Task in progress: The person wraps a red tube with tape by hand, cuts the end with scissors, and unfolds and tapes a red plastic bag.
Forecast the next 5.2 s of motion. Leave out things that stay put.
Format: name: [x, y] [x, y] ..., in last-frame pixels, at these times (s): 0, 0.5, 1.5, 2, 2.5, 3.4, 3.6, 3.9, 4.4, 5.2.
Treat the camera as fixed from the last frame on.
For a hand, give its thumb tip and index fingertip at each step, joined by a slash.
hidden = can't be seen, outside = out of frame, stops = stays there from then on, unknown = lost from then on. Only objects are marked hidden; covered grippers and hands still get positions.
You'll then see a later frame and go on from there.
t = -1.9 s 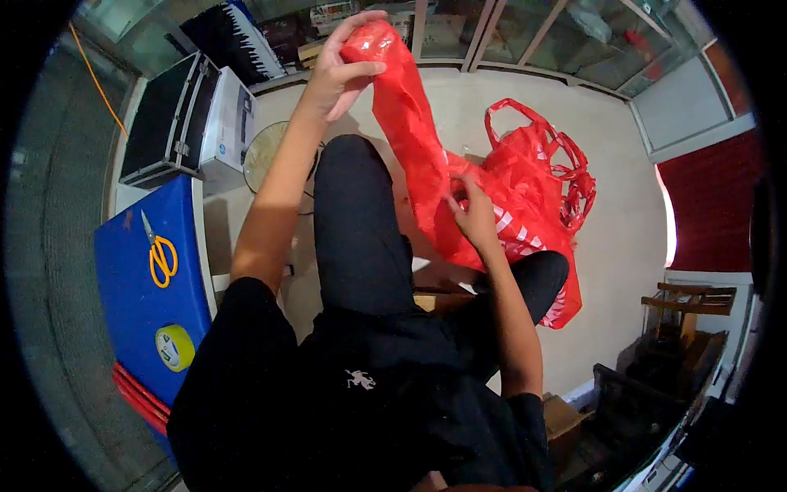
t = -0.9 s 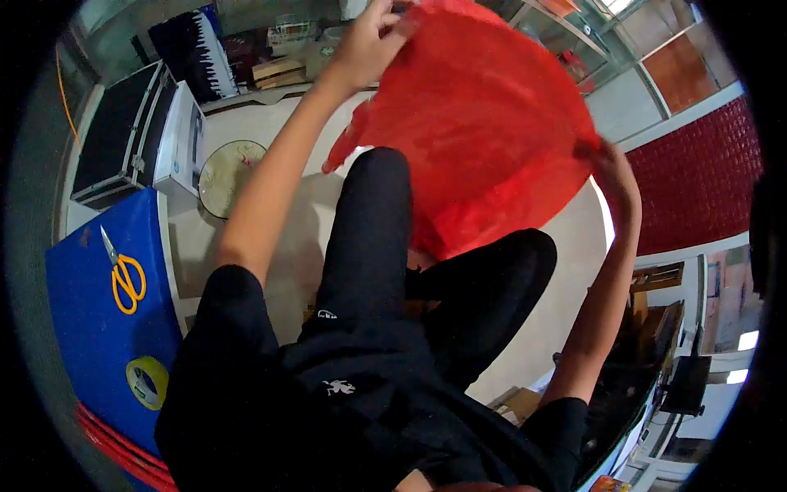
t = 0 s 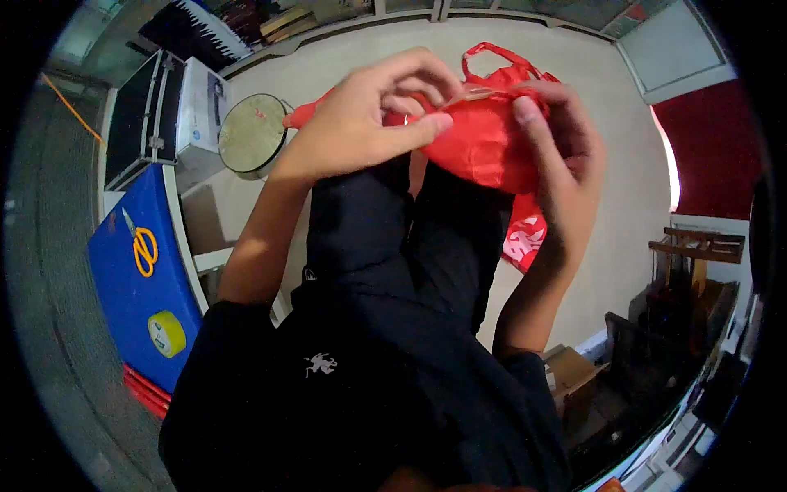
red plastic bag sheet: [473, 138] [477, 126] [433, 135] [430, 147] [409, 130] [393, 123] [394, 123] [418, 152] [431, 157] [387, 178]
long clear tape strip: [482, 91] [466, 77] [386, 151] [389, 155] [388, 149] [378, 152] [382, 151] [415, 115] [448, 101] [344, 203]
short clear tape piece: hidden hidden [430, 159] [432, 148] [433, 146] hidden hidden hidden hidden [407, 220]
left hand: [442, 117]/[445, 92] [381, 97]/[385, 87] [395, 168]/[407, 159] [398, 198]/[404, 187] [392, 196]/[394, 177] [380, 200]/[385, 170] [388, 188]/[391, 182] [391, 193]/[385, 199] [385, 241]/[369, 248] [367, 273]/[359, 265]
right hand: [523, 106]/[519, 92] [561, 98]/[555, 89] [420, 215]/[417, 201] [407, 231]/[412, 209] [411, 185]/[412, 169] [398, 144]/[393, 149] [386, 160]/[388, 156] [434, 94]/[435, 94] [491, 19]/[487, 36] [377, 137]/[380, 138]

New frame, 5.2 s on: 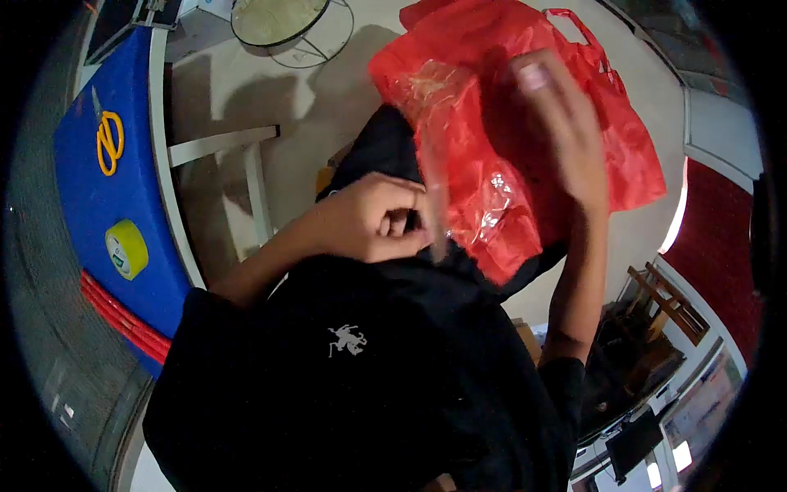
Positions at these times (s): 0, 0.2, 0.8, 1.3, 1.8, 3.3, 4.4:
red plastic bag sheet: [510, 135] [523, 132] [537, 97] [583, 121] [583, 121] [583, 121] [543, 138]
long clear tape strip: [433, 141] [433, 141] [354, 28] [496, 124] [481, 126] [506, 132] [545, 109]
left hand: [424, 240]/[415, 225] [422, 173]/[404, 131] [341, 12]/[352, 26] [475, 60]/[475, 51] [493, 92]/[493, 80] [493, 120]/[504, 106] [499, 90]/[516, 92]
right hand: [530, 78]/[521, 78] [483, 104]/[494, 100] [502, 98]/[499, 112] [525, 134]/[517, 74] [499, 108]/[501, 95] [510, 109]/[532, 112] [579, 121]/[584, 114]

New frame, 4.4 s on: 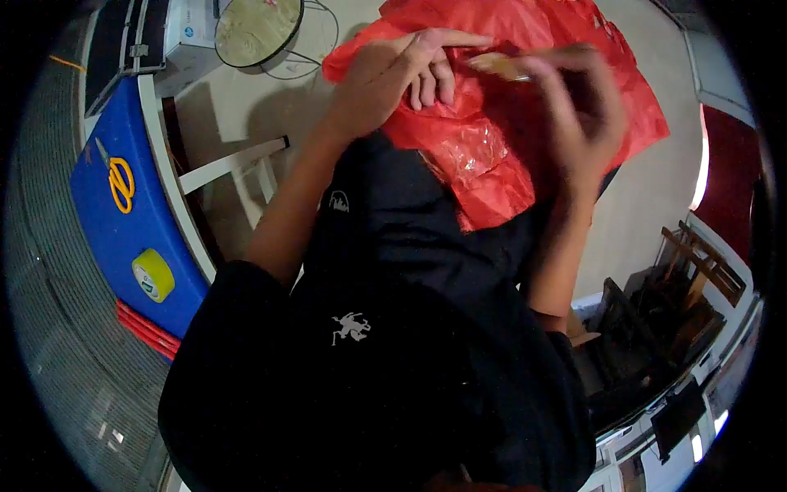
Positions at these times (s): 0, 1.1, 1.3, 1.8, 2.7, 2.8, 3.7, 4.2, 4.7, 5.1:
red plastic bag sheet: [504, 98] [519, 66] [521, 59] [517, 67] [520, 90] [515, 91] [542, 56] [536, 97] [549, 87] [544, 95]
short clear tape piece: [473, 150] [469, 131] [467, 130] [474, 116] [490, 167] [481, 226] [532, 94] [701, 233] hidden hidden
left hand: [449, 59]/[472, 58] [451, 70]/[484, 33] [482, 47]/[485, 21] [496, 34]/[484, 24] [499, 29]/[482, 25] [496, 22]/[479, 19] [528, 105]/[526, 100] [528, 75]/[524, 83] [529, 69]/[535, 59] [529, 62]/[533, 45]
right hand: [544, 70]/[548, 61] [486, 103]/[503, 84] [475, 103]/[496, 84] [498, 96]/[504, 81] [517, 221]/[512, 202] [514, 275]/[518, 250] [551, 107]/[560, 70] [701, 239]/[705, 229] [522, 151]/[551, 123] [563, 185]/[556, 144]

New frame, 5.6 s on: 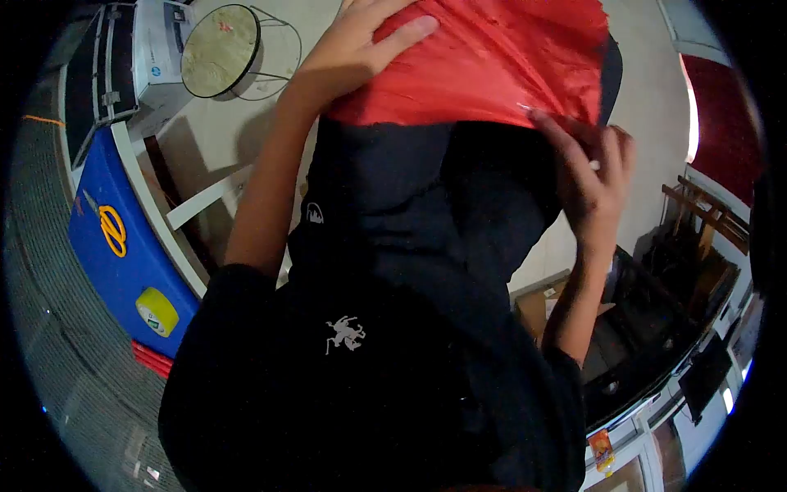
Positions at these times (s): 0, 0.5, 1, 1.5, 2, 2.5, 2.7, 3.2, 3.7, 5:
red plastic bag sheet: [482, 64] [487, 72] [498, 55] [494, 44] [475, 45] [496, 77] [494, 76] [495, 78] [496, 76] [465, 48]
short clear tape piece: [531, 111] [455, 102] [455, 102] [435, 93] [445, 96] [484, 187] [516, 288] hidden hidden hidden
left hand: [444, 19]/outside [352, 68]/[335, 28] [446, 99]/[476, 36] [430, 77]/[444, 9] [425, 49]/[452, 4] [433, 56]/[461, 12] [419, 35]/outside [418, 39]/outside [440, 49]/outside [380, 15]/[337, 6]
right hand: [564, 155]/[545, 115] [658, 201]/[657, 185] [527, 110]/[512, 74] [448, 83]/[453, 62] [470, 124]/[454, 97] [517, 256]/[511, 231] [569, 279]/[566, 269] [565, 297]/[569, 297] [595, 121]/[610, 100] [419, 104]/[416, 82]

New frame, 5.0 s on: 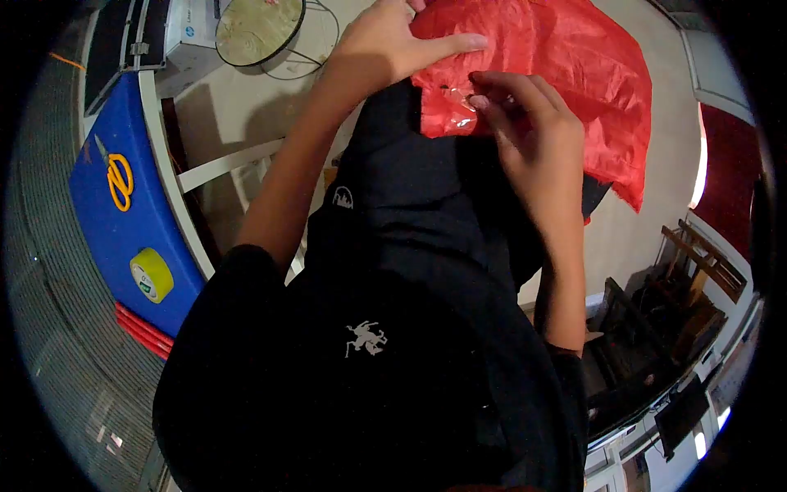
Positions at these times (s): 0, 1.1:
left hand: [470, 18]/outside outside
right hand: [489, 107]/[490, 87] [597, 230]/[604, 227]

